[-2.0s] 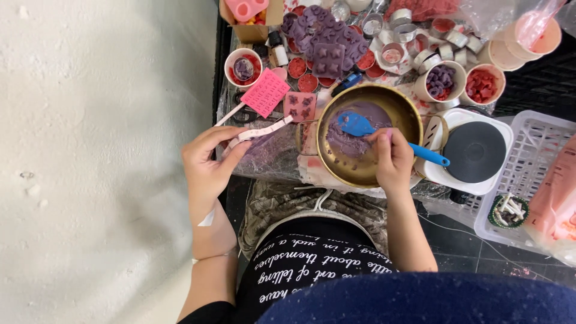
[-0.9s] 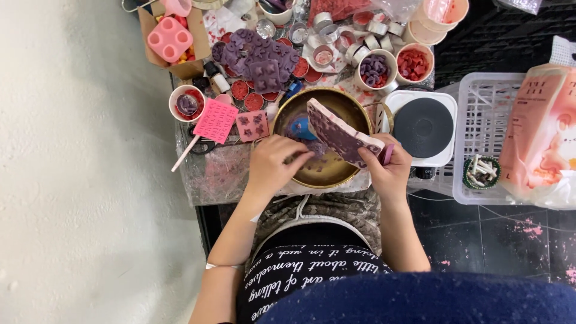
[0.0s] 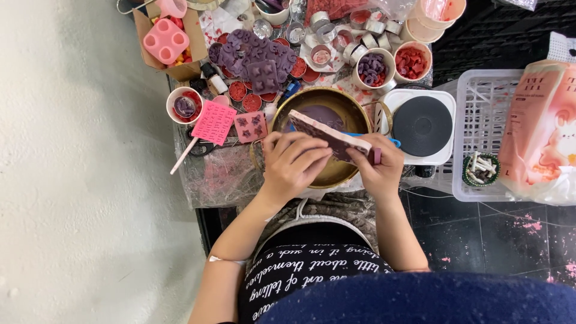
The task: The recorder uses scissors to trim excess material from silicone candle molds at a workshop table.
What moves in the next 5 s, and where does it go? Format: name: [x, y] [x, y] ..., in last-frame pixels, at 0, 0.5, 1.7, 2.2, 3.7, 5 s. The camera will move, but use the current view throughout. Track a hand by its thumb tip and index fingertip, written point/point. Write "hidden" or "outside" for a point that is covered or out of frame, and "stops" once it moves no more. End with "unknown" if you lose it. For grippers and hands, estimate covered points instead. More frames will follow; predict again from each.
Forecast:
pale pink silicone letter mold with purple wax: [331, 137] [339, 136] [312, 164] [304, 168] [280, 148] [237, 168]
pink tweezers: [376, 156] [386, 133] [349, 116] [342, 124] [352, 133] [347, 127]
left hand: [328, 152]/[325, 149] [322, 158]/[305, 123] [288, 162]/[297, 145] [300, 142]/[304, 138] [253, 143]/[254, 131] [241, 123]/[238, 116]
right hand: [350, 149]/[355, 140] [379, 130]/[363, 132] [339, 122]/[331, 128] [321, 132]/[321, 129] [338, 118]/[337, 111] [338, 125]/[334, 117]

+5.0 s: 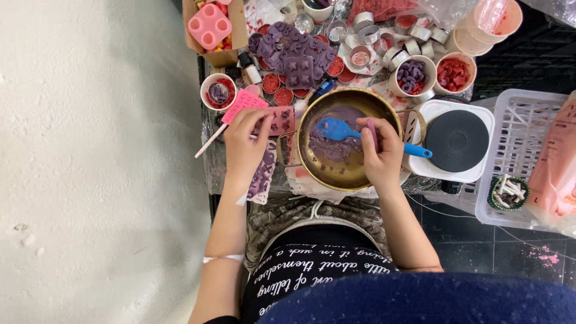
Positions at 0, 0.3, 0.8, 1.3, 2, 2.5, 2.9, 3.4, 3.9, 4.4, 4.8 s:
square purple wax piece: [299, 72] [299, 72] [295, 62] [237, 113] hidden hidden hidden hidden [239, 147] [253, 157] [246, 159]
black-handled scissors: [223, 131] [223, 131] [223, 131] [223, 131] [223, 131] [223, 131] [223, 131] [216, 122] [257, 116] [380, 139] [360, 154]
brass pan: [349, 140] [349, 140] [350, 130] [343, 149] [332, 158] stops
pink tweezers: [372, 133] [371, 124] [356, 76] hidden hidden [358, 100] stops
blue silicone spatula: [371, 140] [371, 140] [371, 140] [368, 146] [356, 159] stops
left hand: [268, 117]/[265, 110] [301, 85]/[294, 48] [299, 83]/[292, 51] [246, 109]/[232, 91] [218, 126]/[209, 115] [216, 124]/[210, 120] [214, 132]/[214, 125] [210, 121]/[208, 115] [255, 149]/[226, 127] [264, 163]/[239, 138] [257, 163]/[237, 141]
right hand: [364, 129]/[361, 122] [369, 135]/[363, 116] [367, 79]/[365, 74] [358, 102]/[360, 94] [347, 99]/[349, 92] [248, 121]/[240, 116] [245, 125]/[237, 120] [222, 131]/[216, 115] [268, 125]/[264, 109] [389, 156]/[412, 151] [380, 172]/[381, 155]

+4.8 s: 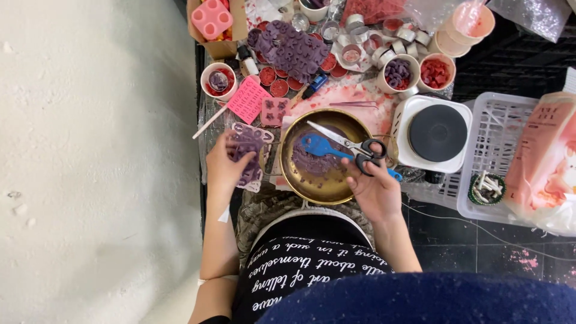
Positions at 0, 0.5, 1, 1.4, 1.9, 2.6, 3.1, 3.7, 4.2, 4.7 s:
square purple wax piece: [244, 147] [287, 142] [310, 146] [310, 144] [315, 147] [313, 150] [314, 152] [324, 157] [318, 157] [306, 154]
black-handled scissors: [353, 148] [327, 150] [373, 167] [350, 189] [347, 186] stops
left hand: [253, 155]/[235, 133] [289, 142]/[281, 125] [311, 145]/[310, 129] [311, 143]/[309, 130] [318, 144]/[317, 132] [317, 149]/[319, 138] [318, 150]/[319, 140] [323, 154]/[327, 145] [322, 154]/[321, 141] [315, 151]/[319, 149]
right hand: [371, 164]/[372, 148] [338, 184]/[338, 180] [346, 194]/[359, 169] [339, 206]/[340, 188] [341, 208]/[339, 191] [342, 211]/[338, 195] [342, 212]/[337, 196] [338, 214]/[331, 197] [346, 211]/[340, 199] [349, 218]/[343, 204]

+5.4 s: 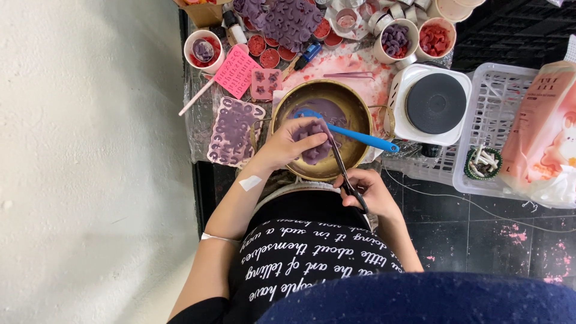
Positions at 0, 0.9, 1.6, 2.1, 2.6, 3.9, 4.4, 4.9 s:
square purple wax piece: [313, 142] [322, 123] [321, 127] [320, 129] [324, 125] [334, 136] stops
left hand: [322, 138]/[326, 138] [320, 141]/[322, 118] [319, 133]/[325, 120] [319, 137]/[325, 121] [314, 134]/[318, 113] [322, 135]/[327, 138] [325, 136]/[327, 142] [319, 146]/[323, 126]

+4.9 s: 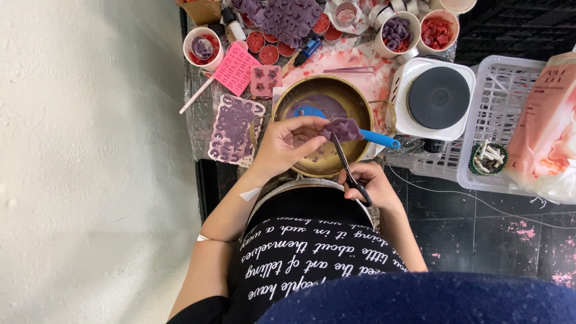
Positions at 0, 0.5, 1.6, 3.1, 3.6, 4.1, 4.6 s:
square purple wax piece: [340, 131] [324, 134] [323, 129] [322, 130] [321, 125] [317, 127] [318, 129]
black-handled scissors: [347, 167] [343, 168] [339, 165] [340, 165] [344, 164] [347, 179] [347, 173]
left hand: [321, 142]/[325, 122] [319, 138]/[330, 126] [322, 137]/[327, 121] [317, 135]/[327, 126] [314, 133]/[320, 121] [312, 132]/[319, 122] [316, 135]/[321, 125]
right hand: [348, 197]/[343, 183] [341, 198]/[339, 184] [342, 193]/[335, 181] [349, 195]/[338, 186] [351, 194]/[340, 181] [332, 193]/[340, 176] [335, 187]/[344, 169]

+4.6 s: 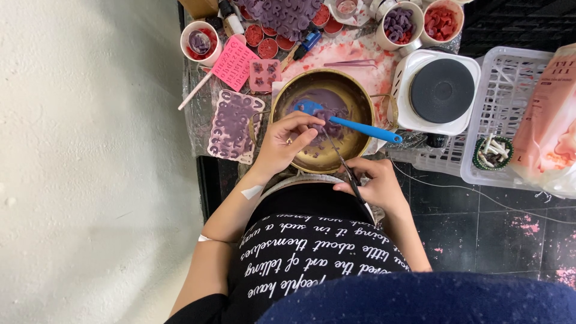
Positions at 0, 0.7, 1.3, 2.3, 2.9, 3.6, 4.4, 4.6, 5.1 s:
left hand: [316, 134]/[321, 124] [314, 134]/[321, 124] [312, 135]/[315, 118] [320, 139]/[321, 125] [317, 140]/[318, 125] [310, 135]/[313, 120] [313, 135]/[313, 120] [312, 136]/[310, 123] [234, 98]/[227, 87]
right hand: [335, 186]/[345, 167] [334, 191]/[341, 171] [336, 190]/[342, 173] [333, 192]/[335, 176] [329, 190]/[338, 175] [332, 194]/[336, 175] [332, 194]/[338, 175] stops

